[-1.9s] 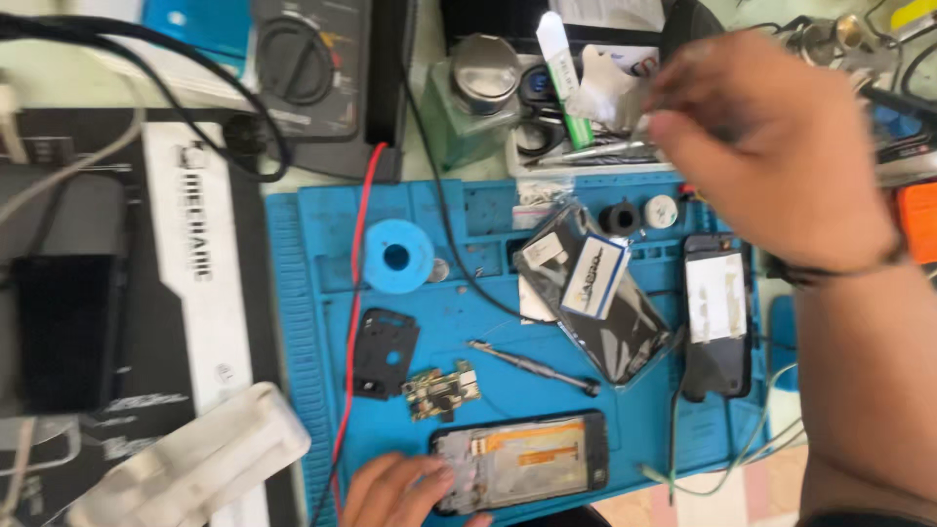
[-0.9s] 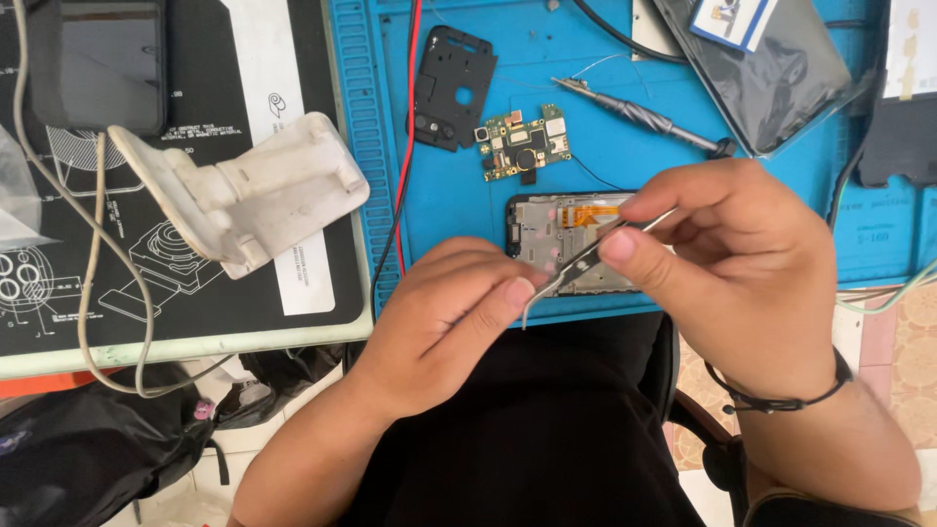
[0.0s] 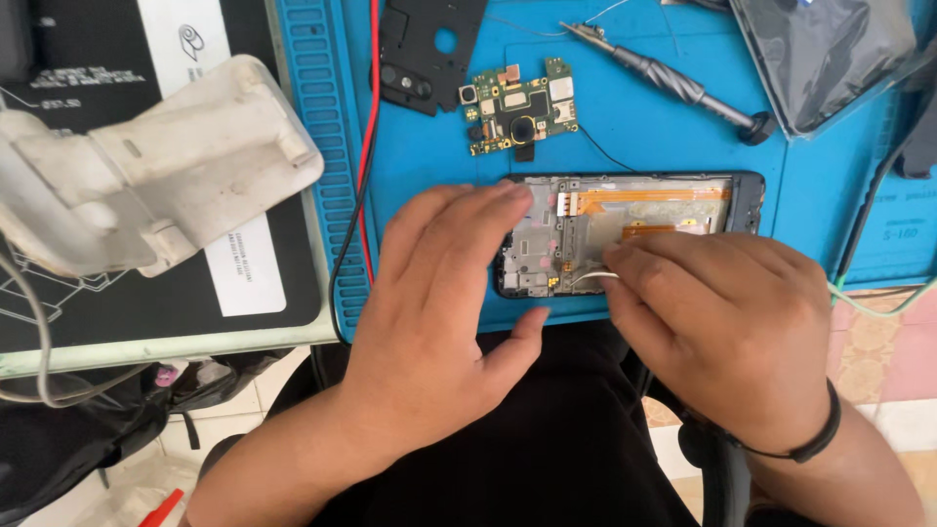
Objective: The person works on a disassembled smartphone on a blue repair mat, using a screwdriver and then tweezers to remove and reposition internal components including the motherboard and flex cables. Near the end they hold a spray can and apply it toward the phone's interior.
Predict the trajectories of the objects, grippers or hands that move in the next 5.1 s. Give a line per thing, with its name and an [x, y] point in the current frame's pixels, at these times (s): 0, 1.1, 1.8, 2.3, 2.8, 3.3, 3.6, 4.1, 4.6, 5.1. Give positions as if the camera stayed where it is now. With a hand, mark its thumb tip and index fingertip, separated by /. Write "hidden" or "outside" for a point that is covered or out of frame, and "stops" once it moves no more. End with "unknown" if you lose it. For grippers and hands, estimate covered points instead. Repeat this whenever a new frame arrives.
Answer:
curved metal tweezers: [603, 274] [585, 273] [596, 287] [581, 278] [581, 269] [583, 276] [578, 276] [563, 269] stops
opened smartphone frame with orange flex cables: [630, 234] [633, 238] [633, 239] [641, 238] [656, 232] [650, 233] [645, 235] [633, 234] stops
left hand: [527, 310]/[512, 196] [529, 301]/[505, 168] [530, 304]/[506, 177] [529, 301]/[509, 170] [523, 290]/[507, 153] [523, 293]/[507, 156] [525, 296]/[509, 163] stops
right hand: [621, 274]/[623, 260] [598, 276]/[604, 260] [599, 288]/[611, 278] [606, 277]/[603, 272] [602, 268]/[597, 262] [604, 278]/[611, 272] [599, 277]/[609, 271] [611, 276]/[581, 255] [597, 275]/[581, 254] [606, 279]/[578, 255]

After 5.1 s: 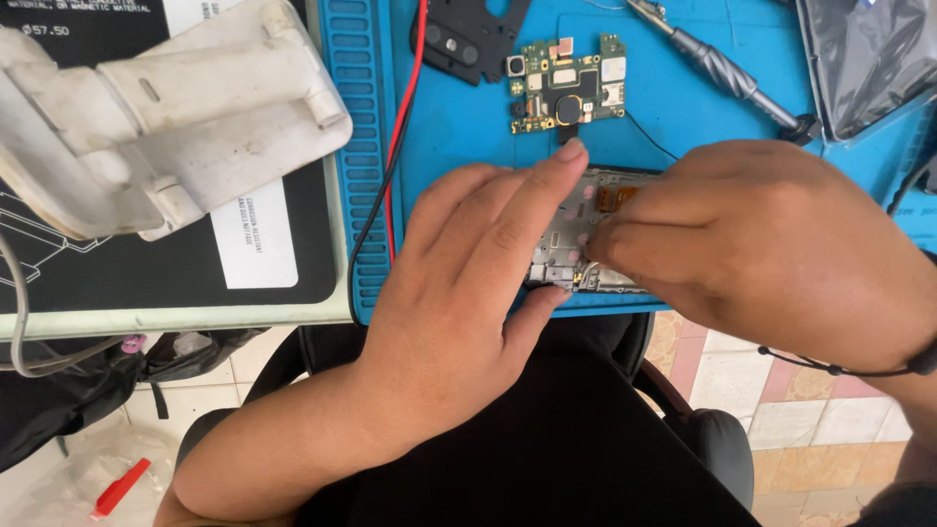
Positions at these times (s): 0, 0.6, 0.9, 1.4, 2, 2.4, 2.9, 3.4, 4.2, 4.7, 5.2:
curved metal tweezers: [589, 266] [597, 263] [597, 261] [608, 244] [616, 241] [615, 242] [605, 246] [604, 250] [602, 249] [605, 256] [616, 255]
opened smartphone frame with orange flex cables: [644, 228] [645, 226] [647, 221] [652, 201] [650, 185] [645, 185] [641, 198] [641, 206] [643, 203] stops
left hand: [554, 293]/[575, 152] [559, 290]/[575, 149] [558, 285]/[574, 143] [572, 265]/[584, 127] [573, 238]/[589, 120] [567, 222]/[577, 131] [566, 244]/[578, 139] [565, 251]/[575, 140] [569, 257]/[581, 127] [573, 259]/[588, 125] [570, 253]/[576, 136]
right hand: [633, 273]/[607, 247] [614, 264]/[629, 250] [613, 262]/[628, 249] [621, 256]/[622, 236] [627, 241]/[638, 232] [626, 242]/[636, 235] [645, 263]/[622, 245] [633, 262]/[618, 248] [635, 264]/[618, 245] [647, 260]/[635, 249] [634, 267]/[642, 247]

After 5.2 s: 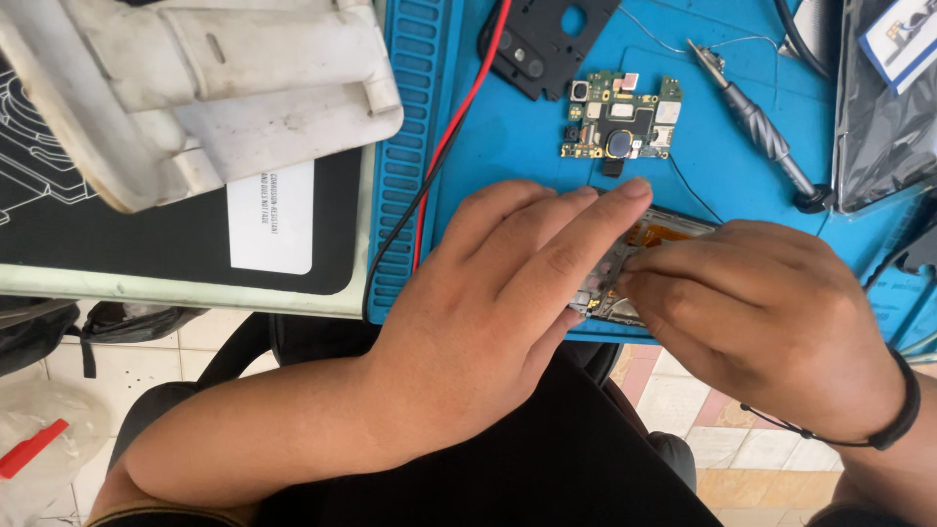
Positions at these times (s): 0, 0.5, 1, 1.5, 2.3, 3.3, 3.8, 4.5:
curved metal tweezers: [616, 299] [673, 342] [562, 390] [509, 396] [514, 358] [520, 359] [524, 354] [530, 351]
opened smartphone frame with orange flex cables: [674, 265] [662, 280] [640, 293] [616, 282] [631, 273] [637, 271] [650, 266] [657, 259]
left hand: [579, 296]/[622, 196] [560, 320]/[617, 180] [526, 343]/[554, 203] [498, 333]/[522, 194] [509, 327]/[546, 193] [516, 325]/[540, 178] [525, 324]/[550, 178] [532, 323]/[558, 183]
right hand: [632, 313]/[644, 297] [693, 366]/[706, 330] [555, 398]/[556, 378] [507, 376]/[526, 364] [502, 359]/[519, 370] [509, 371]/[525, 371] [513, 363]/[530, 372] [520, 361]/[535, 370]

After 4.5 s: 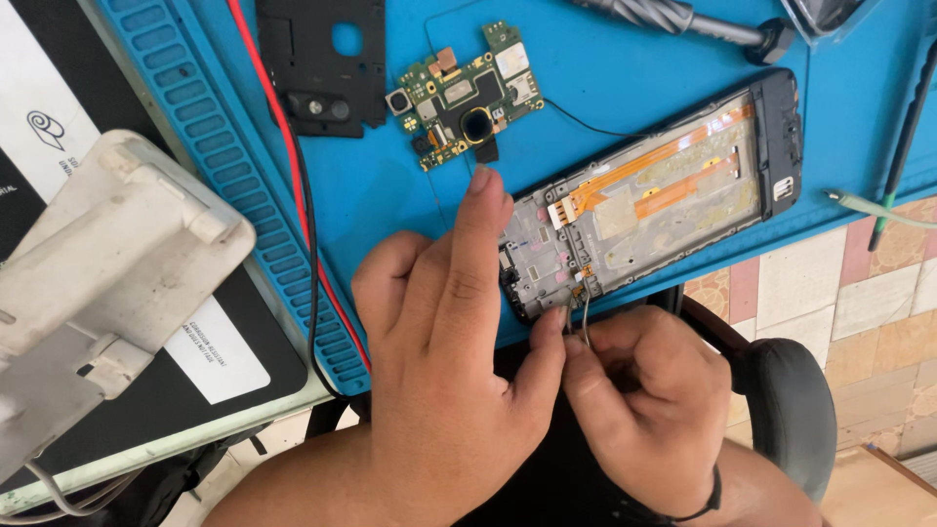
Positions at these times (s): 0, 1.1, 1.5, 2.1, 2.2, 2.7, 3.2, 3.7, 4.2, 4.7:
curved metal tweezers: [578, 328] [619, 338] [682, 327] [719, 259] [724, 267] [754, 318] [788, 329] [783, 305] [781, 299] [785, 295]
opened smartphone frame with orange flex cables: [647, 196] [640, 199] [646, 207] [664, 226] [666, 227] [666, 258] [702, 264] [710, 250] [708, 236] [711, 232]
left hand: [549, 315]/[481, 177] [557, 315]/[473, 188] [555, 332]/[479, 208] [552, 342]/[514, 220] [553, 343]/[519, 220] [569, 351]/[564, 295] [568, 341]/[555, 292] [577, 337]/[559, 281] [558, 331]/[557, 273] [578, 322]/[559, 269]
right hand: [572, 342]/[591, 345] [619, 362]/[628, 339] [697, 330]/[682, 306] [702, 278]/[726, 237] [699, 268]/[719, 243] [736, 302]/[761, 282] [819, 293]/[819, 278] [820, 266]/[827, 259] [817, 259]/[827, 248] [825, 261]/[825, 239]

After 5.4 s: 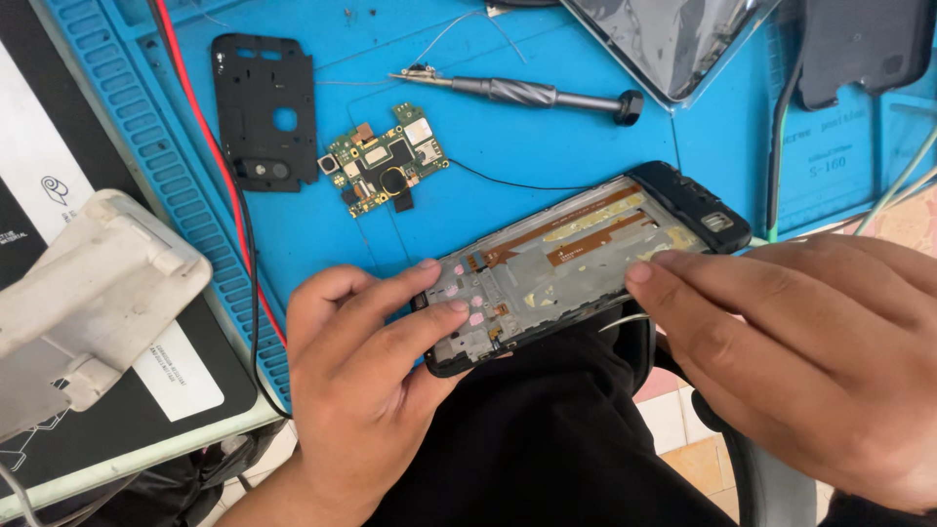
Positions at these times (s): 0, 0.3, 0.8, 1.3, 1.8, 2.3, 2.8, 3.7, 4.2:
curved metal tweezers: [635, 318] [650, 314] [656, 303] [661, 294] [650, 293] [647, 292] [640, 292] [633, 293] [648, 284]
right hand: [676, 328]/[642, 273] [681, 299]/[656, 259] [691, 302]/[687, 253] [691, 307]/[662, 269] [671, 304]/[648, 272] [673, 300]/[653, 277] [673, 297]/[651, 281] [687, 333]/[646, 280] [686, 313]/[649, 264]

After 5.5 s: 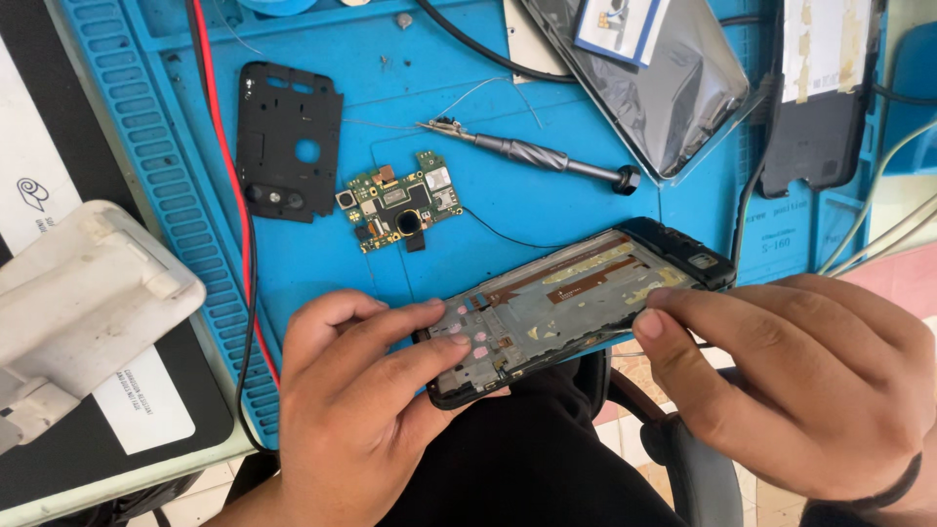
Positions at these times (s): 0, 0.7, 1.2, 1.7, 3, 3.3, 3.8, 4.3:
curved metal tweezers: [632, 351] [631, 352] [625, 348] [619, 352] [632, 349] [628, 342] [613, 378] [588, 411]
left hand: [484, 382]/[457, 332] [487, 380]/[458, 327] [486, 380]/[457, 329] [483, 381]/[460, 331] [491, 386]/[472, 328] [497, 386]/[472, 331] [501, 383]/[477, 329] [495, 393]/[482, 341]
right hand: [639, 345]/[650, 327] [651, 331]/[659, 323] [652, 337]/[657, 318] [650, 329]/[647, 319] [663, 362]/[642, 322] [663, 354]/[634, 318] [633, 386]/[624, 343] [577, 424]/[593, 387]

